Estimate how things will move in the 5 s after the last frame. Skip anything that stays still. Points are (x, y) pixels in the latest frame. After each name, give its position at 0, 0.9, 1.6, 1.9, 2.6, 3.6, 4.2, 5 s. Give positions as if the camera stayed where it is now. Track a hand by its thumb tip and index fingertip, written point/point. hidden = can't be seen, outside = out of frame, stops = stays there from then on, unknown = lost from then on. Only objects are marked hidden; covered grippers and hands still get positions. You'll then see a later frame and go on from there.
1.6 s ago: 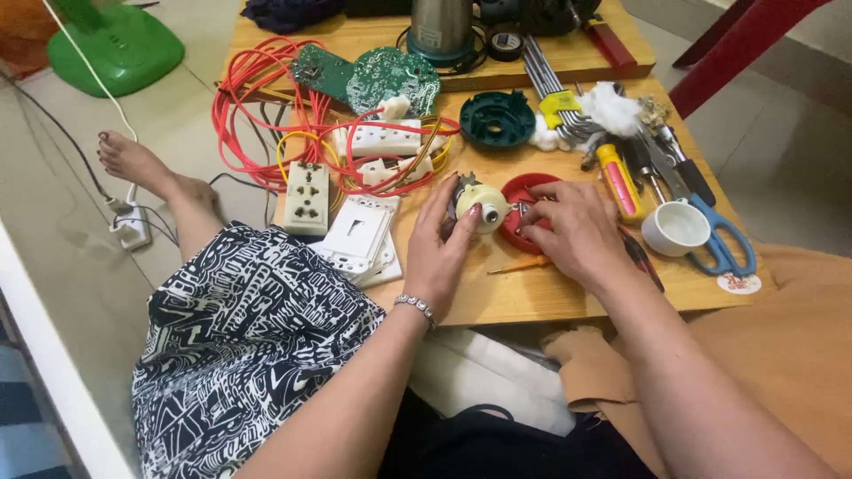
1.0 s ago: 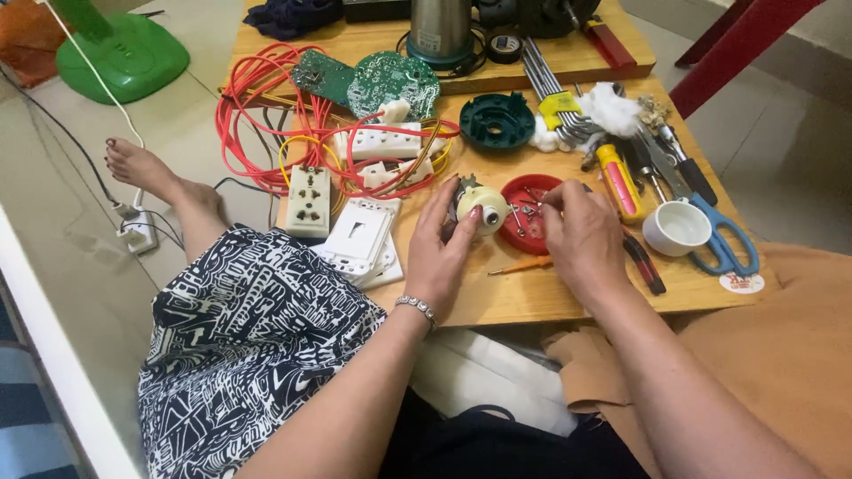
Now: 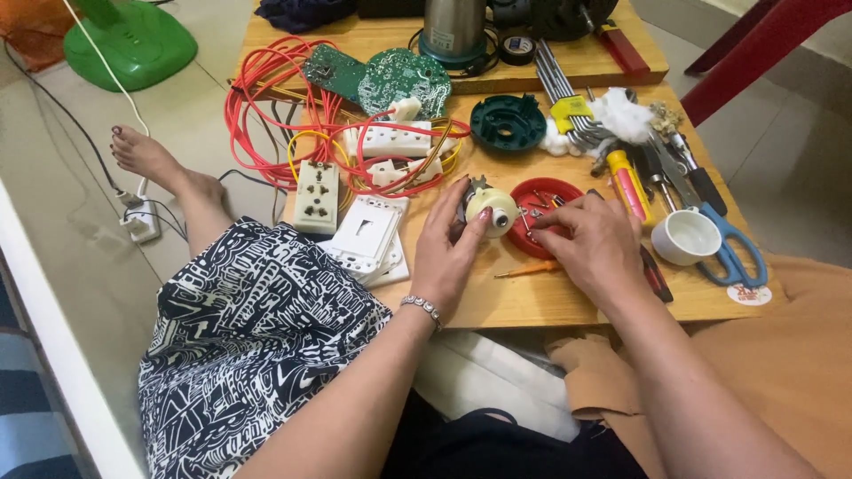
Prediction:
small metal screw: hidden (556, 205) (541, 201) (519, 210) (517, 211) (515, 210) stops
right hand: (539, 233)/(539, 224) (559, 212)/(561, 206) (548, 207)/(549, 199) (532, 220)/(534, 202) (525, 227)/(531, 210) (523, 224)/(526, 206) (522, 223)/(523, 213) (516, 216)/(526, 206)

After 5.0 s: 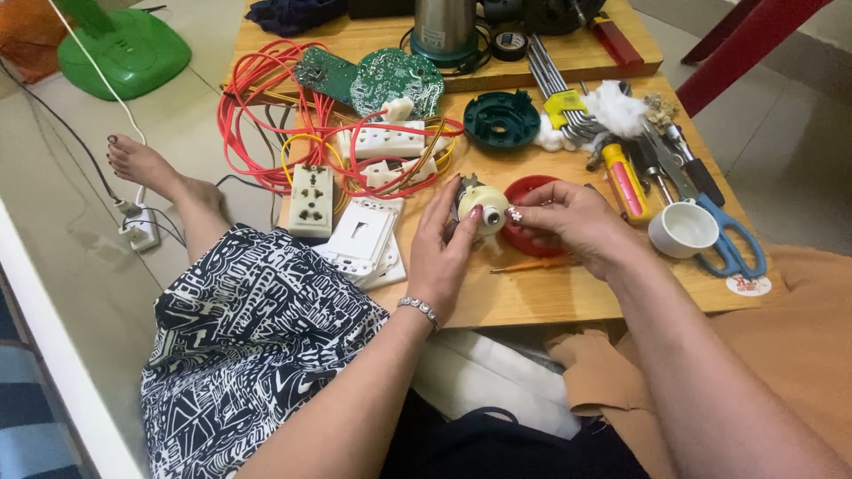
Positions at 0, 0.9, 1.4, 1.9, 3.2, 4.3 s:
left hand: (477, 206)/(458, 169) (487, 209)/(462, 173) (492, 209)/(465, 173) stops
right hand: (513, 215)/(524, 204) (530, 208)/(521, 225) (521, 208)/(515, 226) (529, 215)/(525, 236) (527, 219)/(516, 234) (525, 219)/(519, 244)

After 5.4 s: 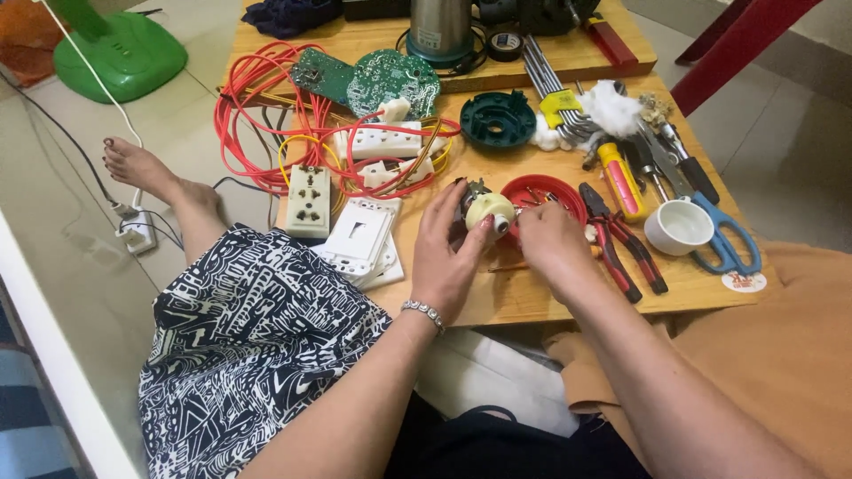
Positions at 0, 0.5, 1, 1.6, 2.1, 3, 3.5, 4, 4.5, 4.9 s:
left hand: (490, 213)/(463, 174) (489, 214)/(462, 174) (483, 212)/(458, 174) (484, 211)/(458, 173) (485, 215)/(459, 176) (479, 211)/(460, 187) (473, 207)/(457, 196) (488, 220)/(476, 203) (485, 228)/(472, 202) (483, 225)/(471, 203)
right hand: (527, 217)/(523, 233) (524, 214)/(521, 235) (510, 219)/(505, 228) (513, 212)/(509, 221) (519, 214)/(514, 221) (505, 208)/(499, 194) (500, 234)/(491, 200) (507, 240)/(502, 218) (512, 233)/(506, 214) (565, 225)/(563, 214)

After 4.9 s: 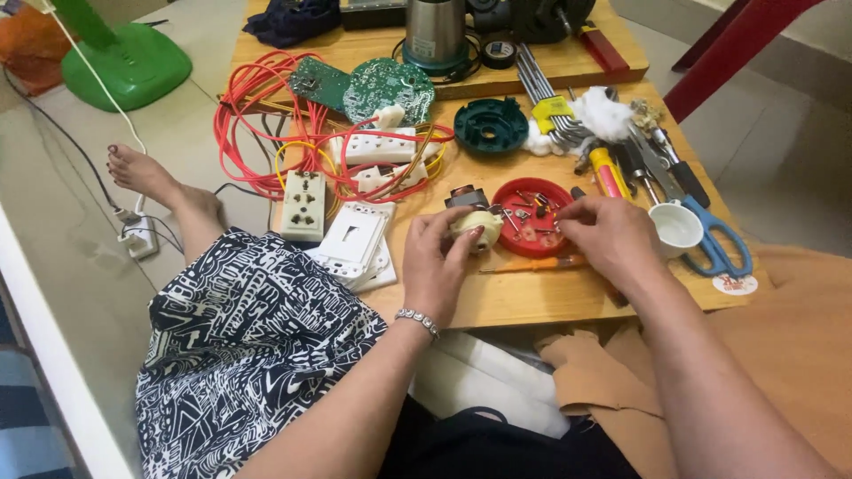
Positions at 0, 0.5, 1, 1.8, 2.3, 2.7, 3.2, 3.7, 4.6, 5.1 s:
small metal screw: hidden hidden hidden hidden hidden hidden (526, 212) (531, 219) (507, 221) (507, 221)
right hand: (564, 231)/(562, 221) (558, 229)/(542, 222) (531, 225)/(534, 218) (542, 220)/(539, 214) (533, 221)/(534, 217) (554, 217)/(560, 210) (542, 224)/(535, 212) (541, 232)/(535, 221) (513, 234)/(511, 224) (514, 235)/(513, 228)

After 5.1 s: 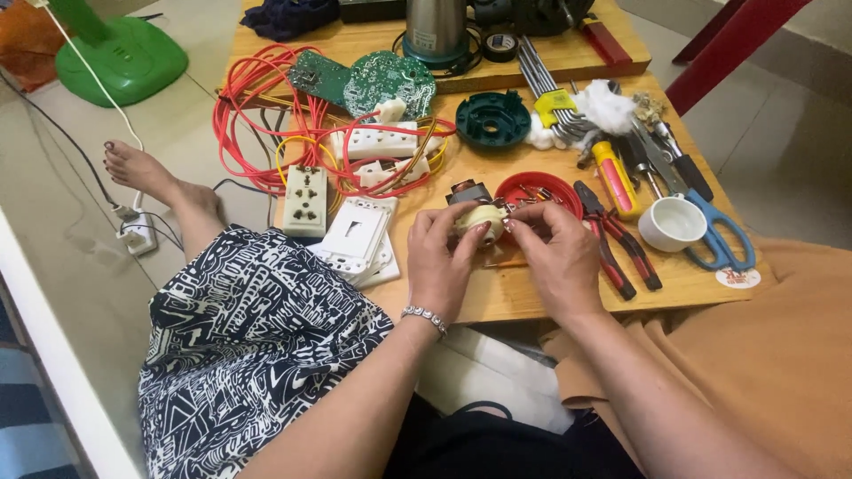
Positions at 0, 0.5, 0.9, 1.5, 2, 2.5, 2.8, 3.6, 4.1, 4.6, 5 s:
right hand: (513, 229)/(512, 221) (514, 229)/(514, 220) (519, 227)/(519, 216) (516, 228)/(517, 208) (517, 229)/(514, 213) (515, 232)/(517, 206) (513, 234)/(520, 199) (511, 230)/(509, 201) (516, 228)/(513, 198) (514, 230)/(519, 191) (516, 227)/(521, 187)

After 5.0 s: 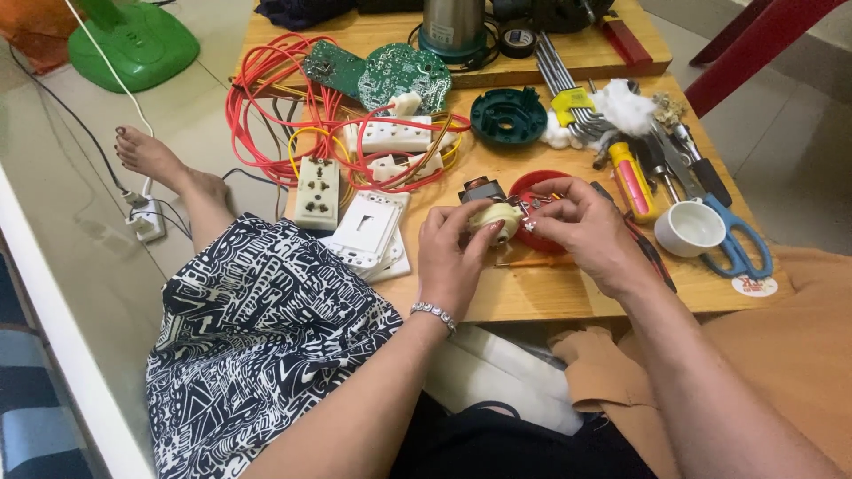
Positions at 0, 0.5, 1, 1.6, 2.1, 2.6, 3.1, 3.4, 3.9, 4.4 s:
right hand: (529, 226)/(535, 186) (527, 227)/(531, 188) (528, 226)/(530, 193) (531, 226)/(524, 204) (529, 228)/(525, 201) (531, 221)/(528, 203) (530, 220)/(528, 201) (533, 217)/(529, 202) (542, 214)/(538, 213) (541, 222)/(532, 219)

